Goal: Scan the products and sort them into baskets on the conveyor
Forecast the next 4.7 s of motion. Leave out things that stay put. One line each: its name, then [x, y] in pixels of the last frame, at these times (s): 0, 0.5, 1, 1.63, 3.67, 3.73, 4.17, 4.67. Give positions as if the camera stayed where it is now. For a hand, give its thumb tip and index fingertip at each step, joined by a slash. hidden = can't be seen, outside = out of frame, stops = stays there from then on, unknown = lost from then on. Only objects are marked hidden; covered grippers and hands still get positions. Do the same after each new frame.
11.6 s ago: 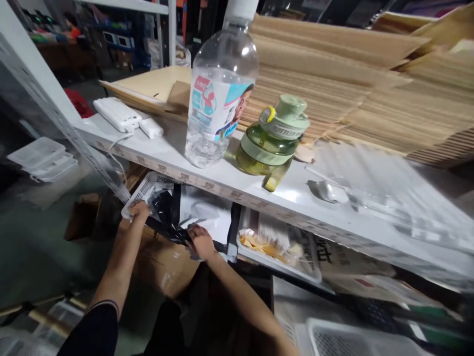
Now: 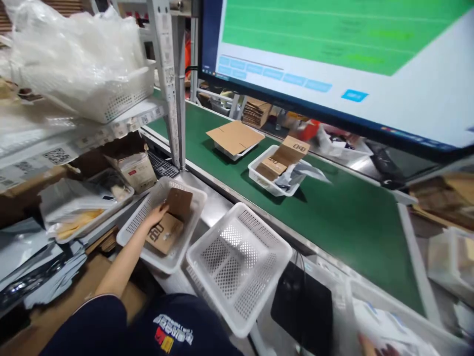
grey barcode scanner: hidden hidden [289, 311] [256, 302] hidden hidden [240, 297] [272, 345]
cardboard box with black logo: [164, 233] [164, 233] [164, 233] [164, 233] [173, 239] [173, 237] [216, 248] [252, 278]
small plain cardboard box: [179, 203] [179, 203] [184, 207] [189, 213] [249, 251] stops
small clear plastic packet: hidden hidden [201, 202] [236, 278] hidden hidden hidden hidden

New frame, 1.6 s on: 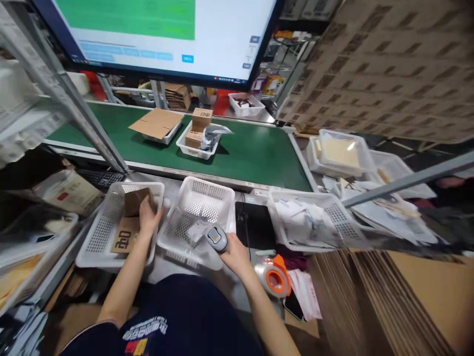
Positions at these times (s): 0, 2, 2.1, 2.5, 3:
grey barcode scanner: [216, 238] hidden hidden [194, 238] [220, 251]
cardboard box with black logo: [127, 237] [134, 234] [131, 230] [162, 214] [191, 217]
small plain cardboard box: [136, 202] [198, 206] stops
left hand: [163, 208]/[149, 198] [141, 225]/[122, 218] [138, 221]/[116, 214] [160, 217]/[138, 195] [190, 235]/[175, 199]

